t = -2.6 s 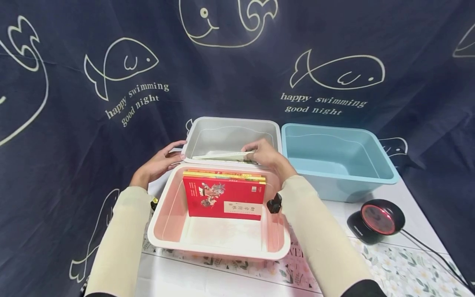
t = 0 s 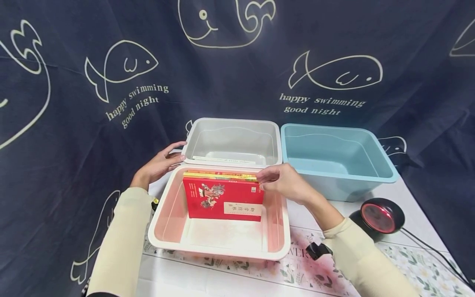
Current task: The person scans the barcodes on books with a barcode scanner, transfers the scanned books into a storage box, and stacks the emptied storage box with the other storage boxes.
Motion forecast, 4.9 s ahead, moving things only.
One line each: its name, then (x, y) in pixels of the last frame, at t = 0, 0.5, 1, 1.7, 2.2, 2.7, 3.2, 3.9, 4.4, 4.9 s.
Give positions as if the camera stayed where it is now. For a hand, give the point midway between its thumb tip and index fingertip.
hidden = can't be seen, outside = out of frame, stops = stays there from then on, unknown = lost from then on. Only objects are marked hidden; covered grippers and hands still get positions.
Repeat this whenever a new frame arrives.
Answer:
red book: (223, 200) (223, 199) (222, 201) (220, 204) (220, 204) (219, 205) (224, 200) (241, 172) (276, 155) (332, 176)
right hand: (262, 183) (263, 183) (262, 185) (247, 190) (240, 192) (240, 192) (249, 186) (274, 162) (324, 152) (386, 179)

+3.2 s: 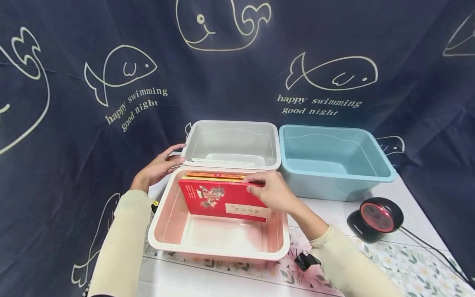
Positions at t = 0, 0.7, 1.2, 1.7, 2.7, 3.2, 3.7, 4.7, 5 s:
red book: (224, 200) (240, 172) (274, 155) (330, 175) hidden hidden (381, 246) (328, 136) (298, 122)
right hand: (248, 187) (273, 162) (321, 151) (383, 177) unknown

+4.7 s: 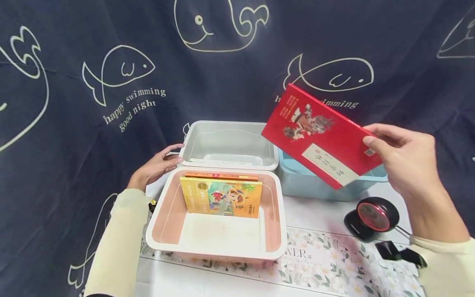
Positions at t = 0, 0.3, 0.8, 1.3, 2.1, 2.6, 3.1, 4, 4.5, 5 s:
red book: (324, 136) (295, 122) (259, 114) (238, 131) (226, 152) (225, 157) (225, 157) (229, 157) stops
right hand: (369, 132) (335, 116) (288, 105) (262, 121) (246, 150) (245, 160) (245, 162) (256, 153) (261, 180) (256, 184)

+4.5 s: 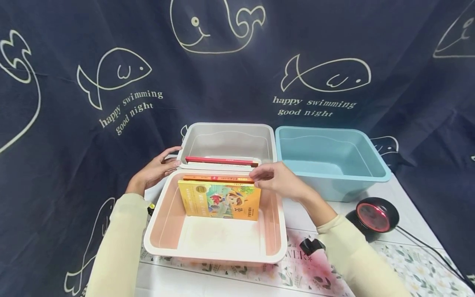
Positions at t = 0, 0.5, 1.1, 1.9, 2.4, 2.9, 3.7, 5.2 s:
yellow illustrated book: (220, 200) (220, 201) (217, 204) (219, 196) (235, 166) (277, 141) (354, 187) hidden
right hand: (257, 182) (253, 186) (240, 191) (247, 180) (273, 152) (325, 136) (417, 192) unknown

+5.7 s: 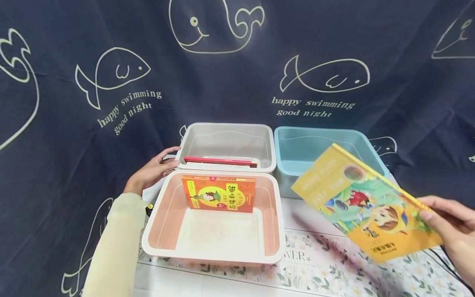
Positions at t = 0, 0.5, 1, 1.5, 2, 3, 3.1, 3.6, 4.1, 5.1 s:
yellow illustrated book: (366, 204) (331, 151) (276, 125) (244, 123) (228, 128) (217, 154) (216, 155) (215, 156) (217, 157) (220, 157)
right hand: (424, 206) (382, 145) (315, 114) (276, 107) (256, 115) (242, 154) (240, 155) (238, 159) (238, 156) (258, 176)

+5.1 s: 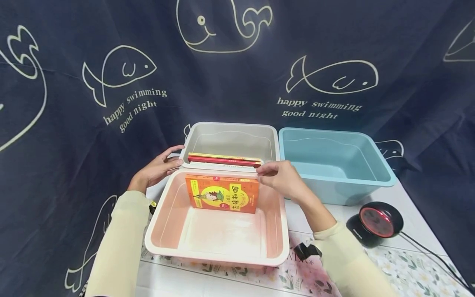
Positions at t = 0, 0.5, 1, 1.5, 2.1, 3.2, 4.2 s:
orange book: (223, 194) (223, 194) (222, 194) (219, 196) (217, 198) (220, 190) (311, 168)
right hand: (262, 176) (258, 181) (256, 182) (246, 186) (242, 189) (251, 174) (362, 163)

